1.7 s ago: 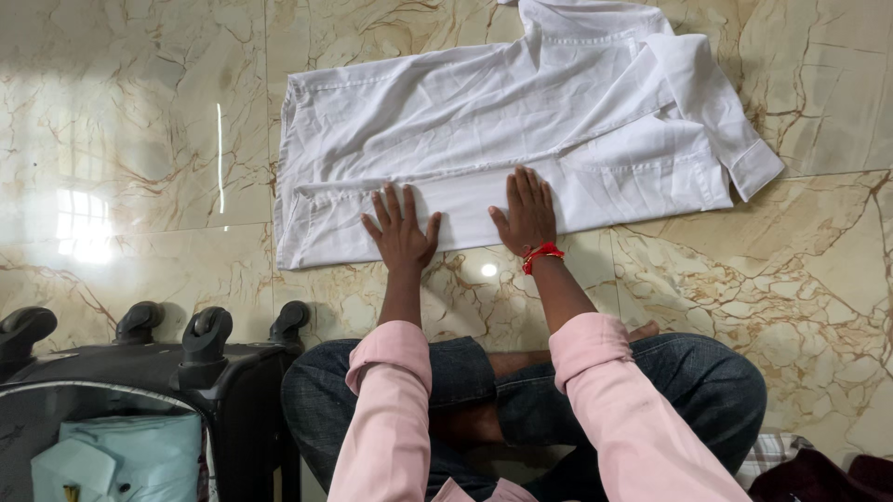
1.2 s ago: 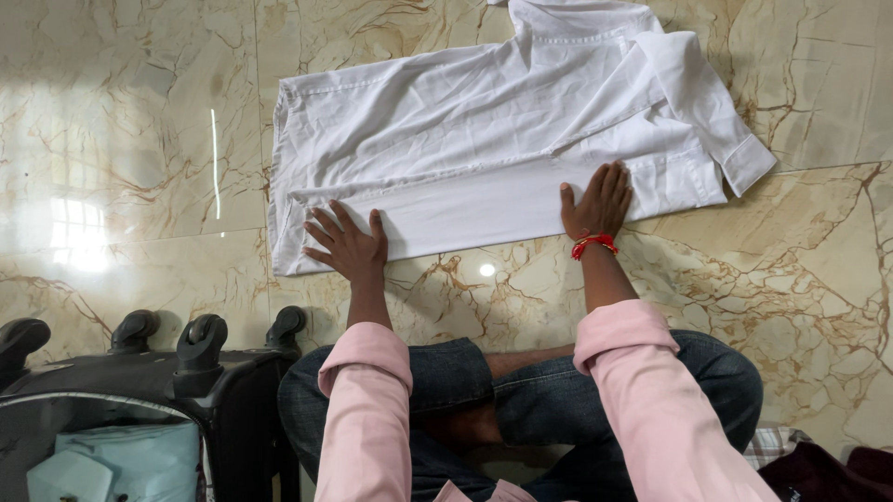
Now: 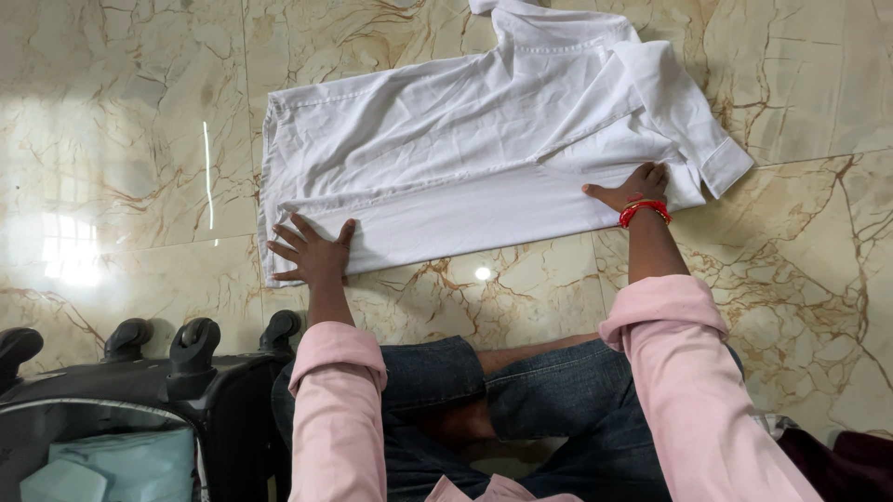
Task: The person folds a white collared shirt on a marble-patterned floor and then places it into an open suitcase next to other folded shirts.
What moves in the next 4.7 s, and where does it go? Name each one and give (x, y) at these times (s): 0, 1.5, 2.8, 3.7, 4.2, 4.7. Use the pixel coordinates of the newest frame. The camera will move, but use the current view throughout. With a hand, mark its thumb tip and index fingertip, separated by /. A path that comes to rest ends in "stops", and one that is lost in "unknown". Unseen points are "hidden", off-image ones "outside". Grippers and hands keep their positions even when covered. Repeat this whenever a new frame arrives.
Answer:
white collared shirt: (495, 146) (496, 159) (493, 168) (486, 170) stops
left hand: (355, 222)/(291, 215) (347, 238)/(287, 224) (476, 117)/(481, 100) (588, 269)/(625, 233) (543, 202)/(557, 174) (463, 165)/(468, 166)
right hand: (584, 192)/(655, 163) (731, 139)/(728, 144) (484, 195)/(483, 179) (527, 155)/(532, 140) (544, 149)/(550, 116) (548, 197)/(556, 192)

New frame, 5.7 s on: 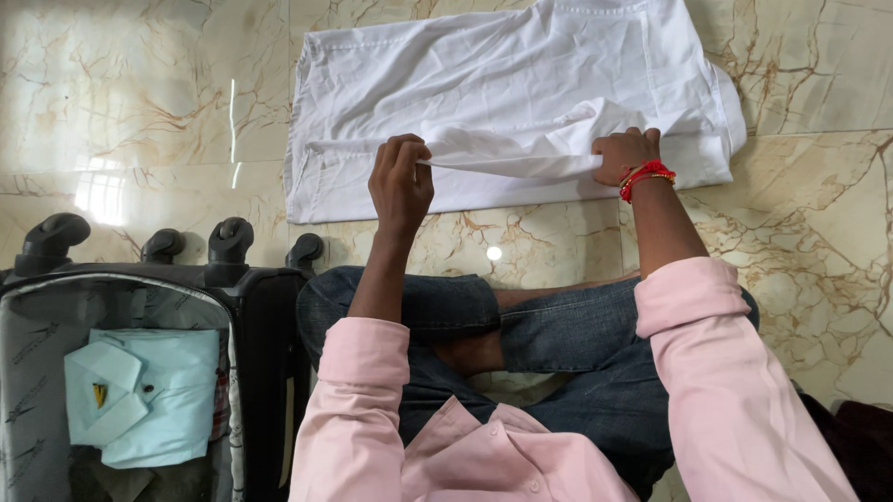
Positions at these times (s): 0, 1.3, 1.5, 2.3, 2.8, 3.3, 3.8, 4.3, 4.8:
white collared shirt: (516, 109) (525, 107) (524, 111) (531, 117) stops
left hand: (422, 155)/(424, 157) (372, 137)/(373, 133) (368, 140)/(369, 137) (358, 144)/(360, 139) (351, 137)/(350, 132) (377, 213)/(371, 204) (407, 243)/(369, 213) (413, 250)/(383, 256) (363, 201)/(359, 200)
right hand: (603, 179)/(598, 158) (649, 135)/(657, 131) (658, 145)/(661, 136) (666, 190)/(650, 182) (638, 208)/(632, 187) (593, 232)/(579, 205) (597, 229)/(588, 203) stops

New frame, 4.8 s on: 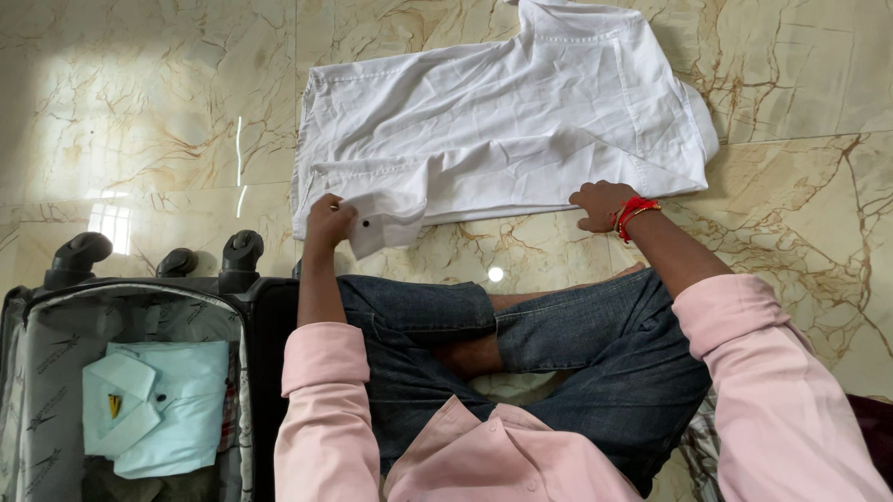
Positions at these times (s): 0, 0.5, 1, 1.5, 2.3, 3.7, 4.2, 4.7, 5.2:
left hand: (354, 211)/(349, 211) (302, 174)/(299, 176) (313, 177)/(307, 171) (302, 175)/(297, 175) (310, 193)/(307, 190) (318, 193)/(296, 181) (466, 196)/(464, 157) (479, 210)/(455, 166) (439, 195)/(401, 163)
right hand: (581, 227)/(576, 205) (582, 234)/(573, 205) (575, 231)/(574, 200) (573, 231)/(570, 210) (509, 189)/(518, 148) (505, 198)/(518, 161) (467, 189)/(469, 154) (477, 189)/(491, 153) (535, 175)/(564, 143)

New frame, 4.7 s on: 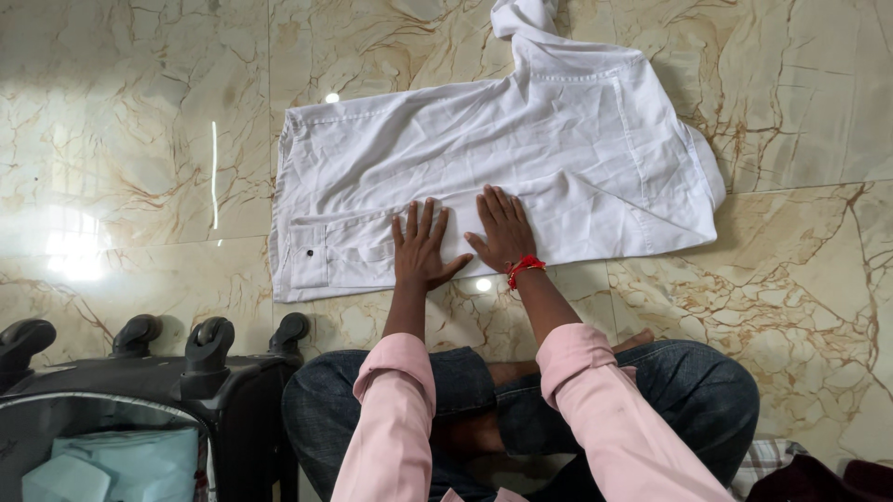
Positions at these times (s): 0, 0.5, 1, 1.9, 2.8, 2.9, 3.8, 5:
white collared shirt: (502, 173) (502, 173) (502, 173) (502, 173) (502, 173) (502, 173) (502, 173) (490, 156)
left hand: (471, 257)/(443, 209) (427, 240)/(384, 206) (415, 241)/(356, 205) (460, 254)/(426, 208) (411, 251)/(344, 208) (408, 252)/(340, 209) (338, 205)/(282, 206) (296, 103)/(297, 105)
right hand: (467, 234)/(482, 194) (529, 214)/(560, 180) (571, 204)/(617, 180) (484, 236)/(502, 196) (589, 206)/(633, 190) (589, 205)/(636, 189) (605, 180)/(637, 167) (561, 43)/(589, 23)

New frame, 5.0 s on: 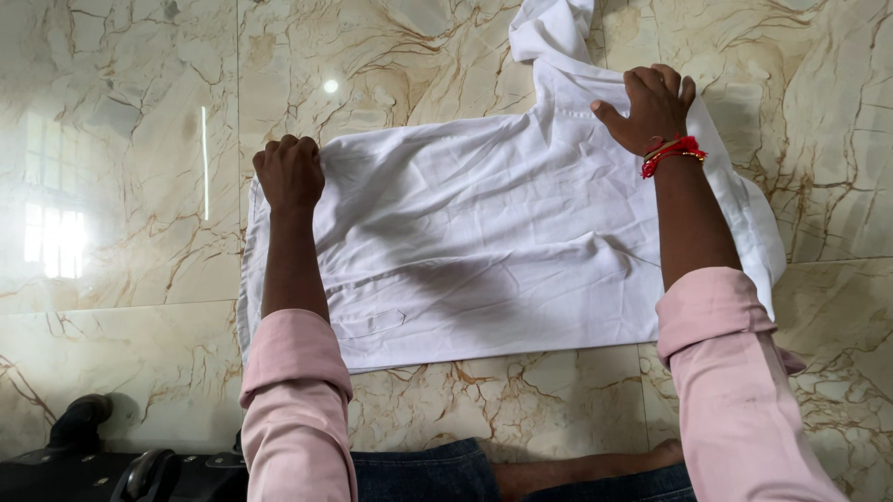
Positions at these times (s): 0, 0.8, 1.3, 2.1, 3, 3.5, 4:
white collared shirt: (513, 223) (522, 210) (516, 199) (527, 209) (541, 252) (535, 247) (534, 251)
left hand: (311, 155)/(311, 157) (298, 138)/(295, 142) (295, 143)/(294, 145) (296, 174)/(292, 176) (333, 299)/(331, 296) (346, 321)/(346, 319) (349, 326)/(351, 324)
right hand: (597, 111)/(626, 91) (647, 86)/(664, 69) (690, 79)/(713, 51) (756, 117)/(765, 93) (763, 252)/(758, 230) (728, 290)/(721, 256) (707, 305)/(698, 269)

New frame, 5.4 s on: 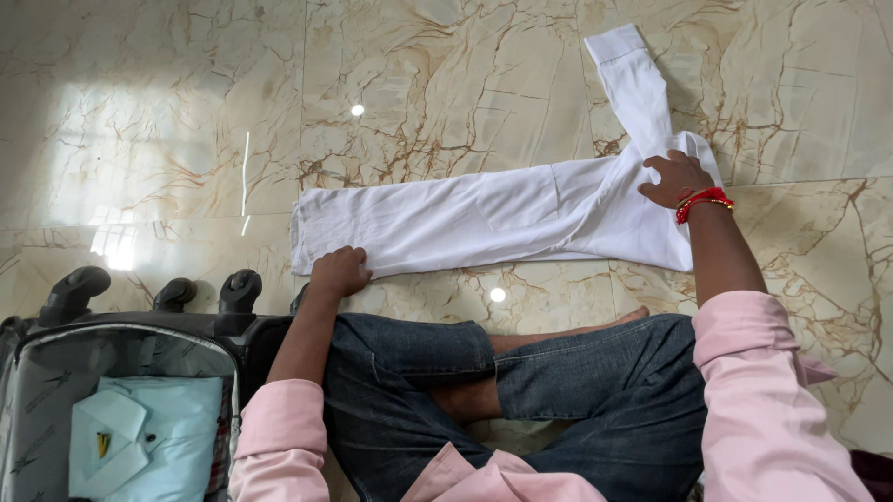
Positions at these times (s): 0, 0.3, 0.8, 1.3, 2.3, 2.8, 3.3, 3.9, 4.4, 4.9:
white collared shirt: (527, 212) (518, 220) (524, 232) (521, 209) (555, 214) (552, 219) (550, 225) (551, 225) (542, 223) (543, 227)
left hand: (369, 274)/(361, 263) (369, 272)/(361, 262) (368, 277)/(358, 265) (372, 276)/(363, 261) (394, 234)/(379, 206) (395, 231)/(364, 206) (394, 232)/(363, 207) (394, 232)/(363, 206) (421, 225)/(395, 192) (490, 235)/(470, 195)
right hand: (641, 191)/(648, 162) (627, 163)/(636, 138) (623, 130)/(644, 129) (681, 177)/(653, 159) (640, 200)/(643, 189) (657, 183)/(668, 180) (651, 225)/(669, 206) (663, 219)/(683, 217) (608, 201)/(627, 175) (489, 223)/(504, 189)

